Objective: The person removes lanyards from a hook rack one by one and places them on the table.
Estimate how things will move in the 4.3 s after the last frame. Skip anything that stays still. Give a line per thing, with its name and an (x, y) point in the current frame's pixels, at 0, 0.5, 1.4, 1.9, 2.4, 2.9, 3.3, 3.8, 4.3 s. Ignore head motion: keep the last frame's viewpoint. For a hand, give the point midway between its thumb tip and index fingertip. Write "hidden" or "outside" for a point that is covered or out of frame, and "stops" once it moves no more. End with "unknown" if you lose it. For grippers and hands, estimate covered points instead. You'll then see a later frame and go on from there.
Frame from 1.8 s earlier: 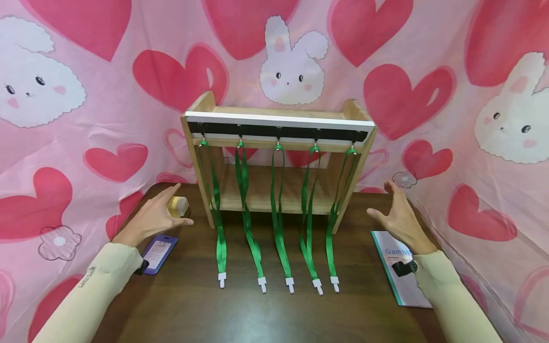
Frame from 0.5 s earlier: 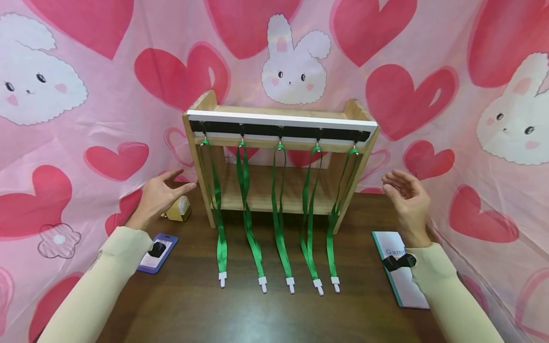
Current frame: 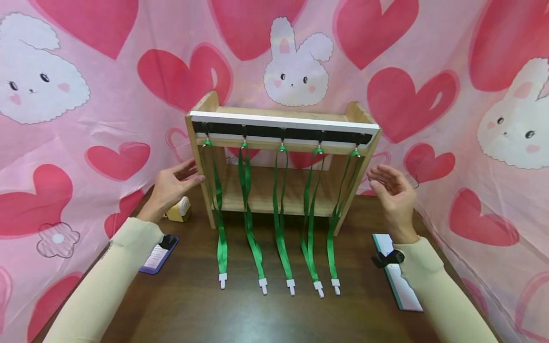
green lanyard with white clip: (335, 218) (335, 218) (334, 220) (333, 220) (328, 219) (340, 218) (337, 217) (347, 219) (354, 230)
right hand: (377, 174) (370, 167) (354, 157) (351, 154) (352, 152) (354, 156) (355, 157) (370, 161) (376, 183)

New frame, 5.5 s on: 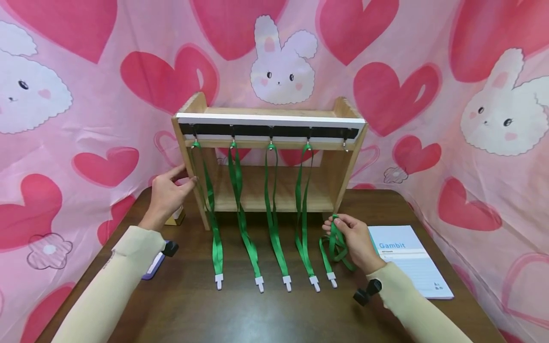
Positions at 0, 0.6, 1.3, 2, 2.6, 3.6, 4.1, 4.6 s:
right hand: (332, 220) (335, 224) (338, 223) (345, 216) (347, 177) (314, 150) (308, 152) (301, 150)

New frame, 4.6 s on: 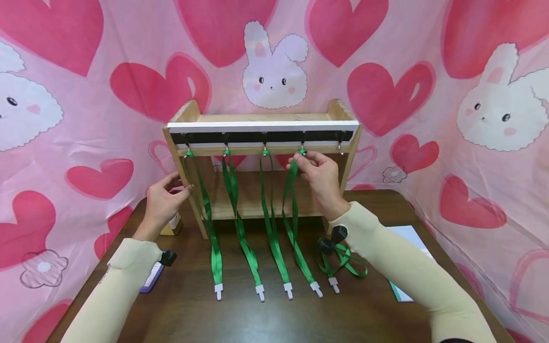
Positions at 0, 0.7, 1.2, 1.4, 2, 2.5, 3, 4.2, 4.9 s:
green lanyard with white clip: (290, 220) (291, 219) (293, 220) (296, 219) (301, 223) (306, 232) (305, 248) (303, 261) (302, 263)
right hand: (295, 154) (301, 154) (301, 157) (301, 157) (311, 162) (323, 184) (316, 215) (296, 235) (295, 241)

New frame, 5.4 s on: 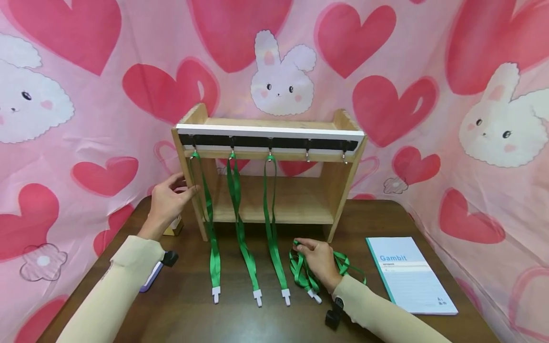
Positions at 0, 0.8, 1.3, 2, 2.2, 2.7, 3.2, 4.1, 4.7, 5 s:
right hand: (295, 246) (298, 243) (299, 242) (297, 246) (297, 244) (297, 242) (300, 206) (275, 168) (269, 163) (263, 163)

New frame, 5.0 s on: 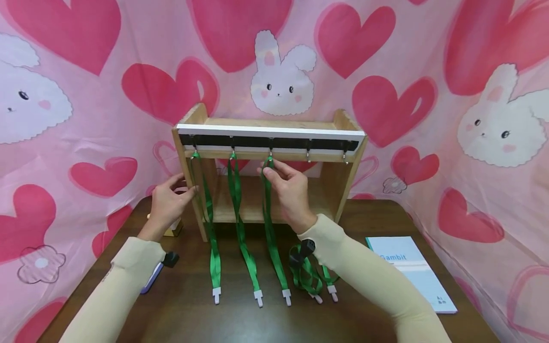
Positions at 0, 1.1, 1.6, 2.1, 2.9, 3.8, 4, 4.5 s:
green lanyard with white clip: (269, 226) (276, 235) (278, 250) (278, 267) stops
right hand: (264, 163) (266, 179) (271, 213) (270, 249) (267, 241) (263, 243) (263, 242) (262, 201)

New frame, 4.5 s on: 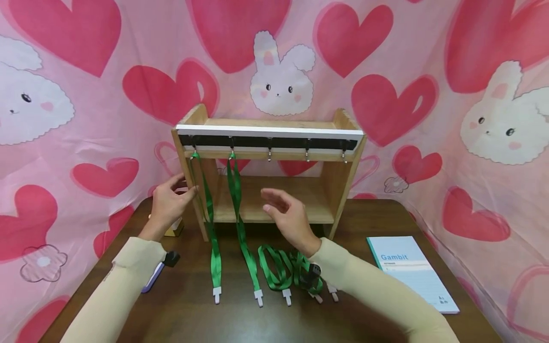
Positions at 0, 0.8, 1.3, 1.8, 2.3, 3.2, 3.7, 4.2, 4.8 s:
green lanyard with white clip: (239, 227) (239, 227) (235, 225) (233, 224) (231, 226) (229, 236) (243, 254) (245, 277) (243, 278)
right hand: (261, 201) (231, 163) (228, 162) (216, 160) (221, 159) (220, 181) (236, 215) (240, 244) (236, 240)

